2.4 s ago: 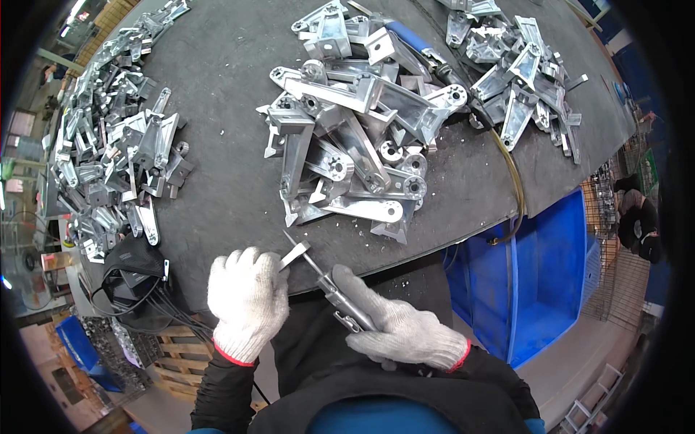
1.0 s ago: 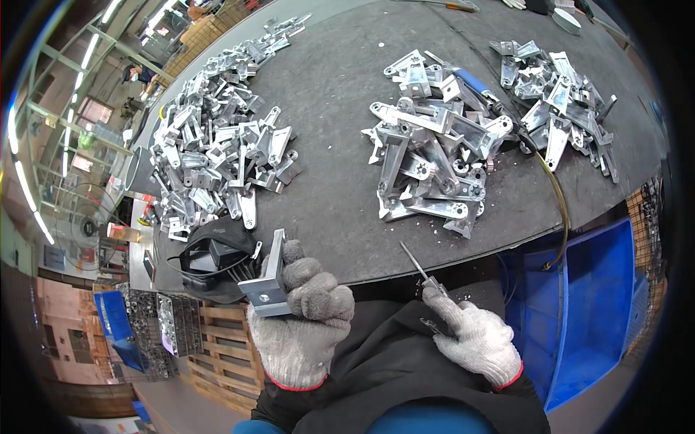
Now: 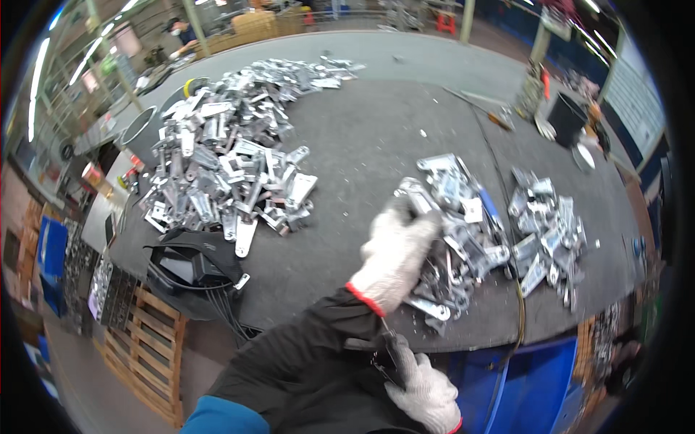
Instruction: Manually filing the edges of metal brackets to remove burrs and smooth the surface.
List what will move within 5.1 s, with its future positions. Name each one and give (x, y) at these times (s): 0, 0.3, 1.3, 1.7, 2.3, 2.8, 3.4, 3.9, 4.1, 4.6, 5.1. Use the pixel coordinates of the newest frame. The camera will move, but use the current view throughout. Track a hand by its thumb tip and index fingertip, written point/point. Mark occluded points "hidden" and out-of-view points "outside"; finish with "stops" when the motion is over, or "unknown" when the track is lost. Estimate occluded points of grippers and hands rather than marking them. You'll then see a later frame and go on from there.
pneumatic filing tool: (390, 345) (396, 341) (389, 335) (388, 337) (380, 376) (366, 372) (363, 364) (399, 380) (389, 373) (374, 363) (368, 354)
cast metal bracket: (419, 199) (452, 199) stops
cast metal bracket: (301, 189) (304, 181) (307, 343) (296, 338) (337, 310) (338, 336) (338, 333) (325, 295) (323, 300) (341, 326) (342, 321)
left hand: (432, 219)/(422, 207) (344, 203)/(346, 180) (321, 344)/(322, 311) (303, 338)/(310, 299) (336, 335)/(357, 298) (336, 343)/(363, 323) (336, 344)/(361, 320) (321, 305)/(313, 269) (322, 313)/(325, 292) (331, 332)/(339, 321) (330, 330)/(338, 319)
right hand: (386, 386)/(399, 338) (403, 376)/(409, 330) (393, 376)/(400, 328) (392, 376)/(398, 330) (383, 412)/(394, 365) (367, 408)/(375, 356) (381, 405)/(368, 371) (393, 417)/(412, 373) (387, 415)/(405, 368) (375, 404)/(387, 352) (368, 399)/(380, 347)

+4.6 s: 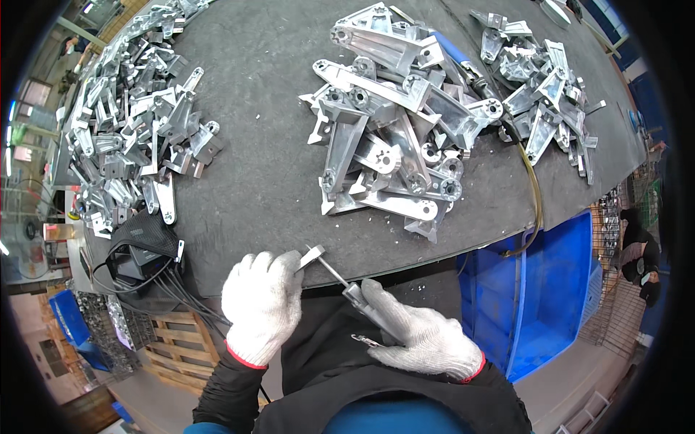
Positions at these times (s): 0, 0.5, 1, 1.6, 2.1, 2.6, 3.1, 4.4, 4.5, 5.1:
pneumatic filing tool: (357, 297) (345, 287) (400, 261) (400, 264) (378, 294) (363, 303) (349, 296) (377, 316) (378, 318) (395, 321)
cast metal bracket: (304, 259) (304, 253) (372, 113) (352, 71) stops
cast metal bracket: (203, 141) (203, 141) (203, 141) (198, 133) (299, 241) (301, 251) (305, 249) (311, 282) (312, 285) (323, 300)
left hand: (294, 273)/(294, 258) (292, 271)/(293, 256) (359, 132)/(352, 96) (228, 146)/(212, 143) (290, 258)/(289, 244) (292, 269)/(287, 253) (295, 266)/(291, 254) (311, 305)/(327, 259) (310, 301)/(328, 260) (325, 302)/(339, 272)
right hand: (375, 348)/(368, 278) (366, 343)/(357, 275) (404, 320)/(412, 252) (401, 313)/(413, 244) (393, 340)/(392, 271) (377, 359)/(376, 276) (362, 350)/(362, 273) (395, 364)/(390, 311) (395, 361)/(387, 309) (407, 355)/(400, 321)

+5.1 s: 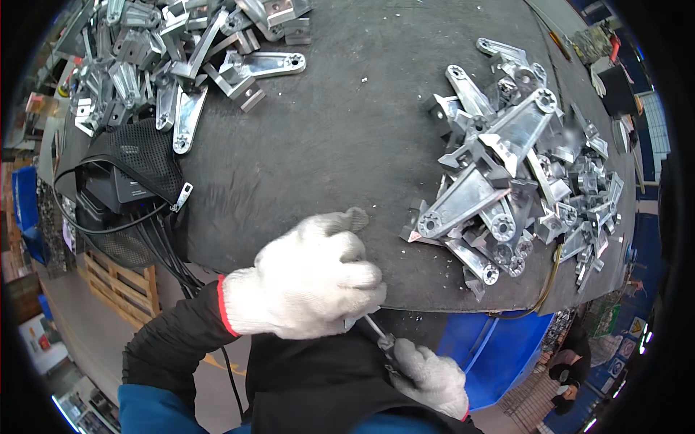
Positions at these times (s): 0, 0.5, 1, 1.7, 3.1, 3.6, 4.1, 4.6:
pneumatic filing tool: (388, 344) (389, 343) (400, 352) (396, 354) (374, 329) (407, 321) (408, 317) (401, 312)
cast metal bracket: (353, 319) hidden hidden hidden (344, 300) (318, 369) (287, 316) (386, 169)
left hand: (341, 314)/(374, 293) (346, 321)/(374, 296) (356, 317)/(369, 296) (363, 316)/(370, 297) (327, 305)/(369, 285) (331, 358)/(352, 331) (304, 318)/(326, 269) (367, 179)/(360, 136)
right hand: (388, 379)/(394, 346) (388, 374)/(399, 337) (393, 374)/(409, 342) (377, 377)/(384, 352) (392, 376)/(387, 333) (389, 367)/(421, 314) (393, 358)/(422, 308) (389, 358)/(418, 303)

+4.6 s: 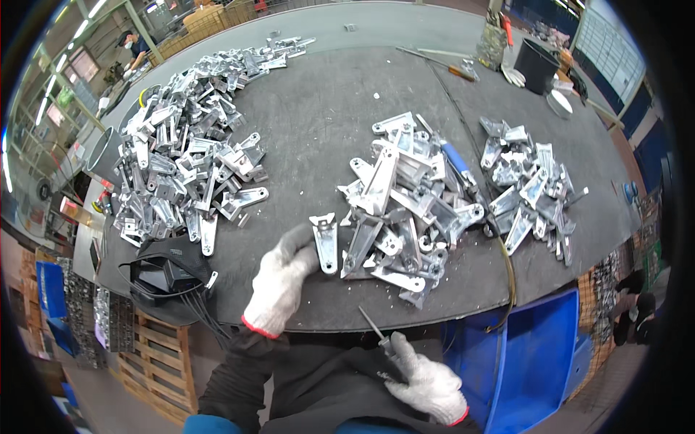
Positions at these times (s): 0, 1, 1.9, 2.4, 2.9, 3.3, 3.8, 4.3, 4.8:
pneumatic filing tool: (388, 346) (394, 344) (375, 358) (387, 367) (362, 355) (412, 350) (374, 354) (358, 344) (351, 336)
cast metal bracket: (325, 241) (351, 248) stops
cast metal bracket: (361, 242) (314, 303) (326, 322) (331, 324) (325, 321) (311, 292) (323, 292) (326, 304) (330, 303)
left hand: (313, 249)/(310, 227) (322, 333)/(321, 289) (329, 337)/(338, 313) (331, 338)/(342, 312) (326, 335)/(338, 313) (332, 305)/(325, 288) (311, 304)/(311, 286) (313, 316)/(312, 308) (314, 319)/(314, 310)
right hand: (389, 387)/(401, 336) (397, 383)/(402, 336) (386, 392)/(378, 342) (387, 400)/(399, 347) (363, 396)/(377, 339) (401, 397)/(421, 339) (378, 400)/(389, 343) (362, 387)/(367, 328) (363, 385)/(360, 332)

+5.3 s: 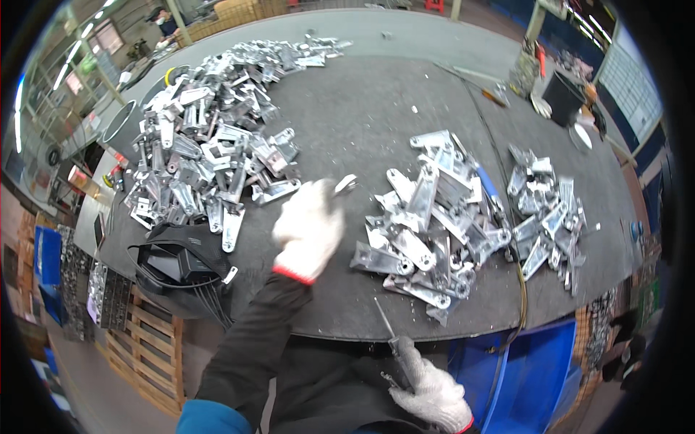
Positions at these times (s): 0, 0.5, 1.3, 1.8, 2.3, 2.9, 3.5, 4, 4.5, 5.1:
pneumatic filing tool: (397, 348) (392, 348) (374, 357) (365, 350) (404, 355) (375, 373) (381, 374) (391, 379) (396, 381) (413, 354)
cast metal bracket: (339, 188) (392, 175) stops
cast metal bracket: (276, 191) (271, 193) (330, 312) (333, 315) (311, 282) (334, 334) (356, 347) (360, 347) (363, 348) (379, 268)
left hand: (342, 196)/(330, 190) (315, 193)/(323, 177) (327, 322)/(327, 310) (327, 324)/(328, 314) (301, 302)/(297, 269) (338, 361)/(350, 319) (347, 356)/(369, 332) (350, 354)/(369, 331) (351, 353)/(369, 331) (369, 293)/(398, 255)
right hand: (393, 390)/(405, 340) (395, 388)/(398, 339) (375, 396)/(378, 346) (368, 391)/(373, 338) (397, 402)/(401, 352) (380, 410)/(378, 369) (386, 405)/(388, 360) (386, 414)/(401, 359) (396, 414)/(412, 361) (401, 403)/(427, 341)

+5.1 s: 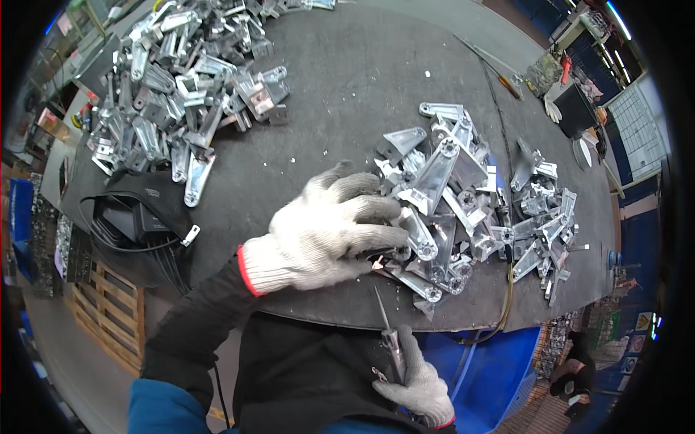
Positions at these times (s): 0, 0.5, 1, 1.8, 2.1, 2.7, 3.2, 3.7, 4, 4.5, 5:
pneumatic filing tool: (391, 341) (385, 342) (383, 340) (364, 351) (361, 344) (374, 362) (377, 360) (393, 370) (397, 342) (387, 345) (347, 344)
cast metal bracket: (375, 247) (355, 215) stops
cast metal bracket: (198, 178) (206, 167) (219, 167) (327, 303) (330, 310) (345, 323) (347, 326) (318, 302) (300, 310) (278, 274) (300, 285)
left hand: (358, 273)/(401, 236) (215, 179)/(187, 133) (223, 182)/(206, 146) (311, 329)/(345, 291) (316, 320)/(347, 292) (327, 327)/(352, 300) (330, 328)/(351, 303) (310, 323)/(338, 289) (299, 341)/(321, 283) (263, 279)/(270, 259) (288, 292)/(284, 286)
right hand: (372, 390)/(406, 329) (383, 379)/(393, 331) (378, 372)/(391, 328) (360, 386)/(372, 340) (363, 378)/(369, 333) (364, 396)/(393, 341) (367, 400)/(390, 348) (380, 416)/(396, 355) (378, 384)/(411, 328) (372, 382)/(399, 332) (346, 390)/(356, 330)

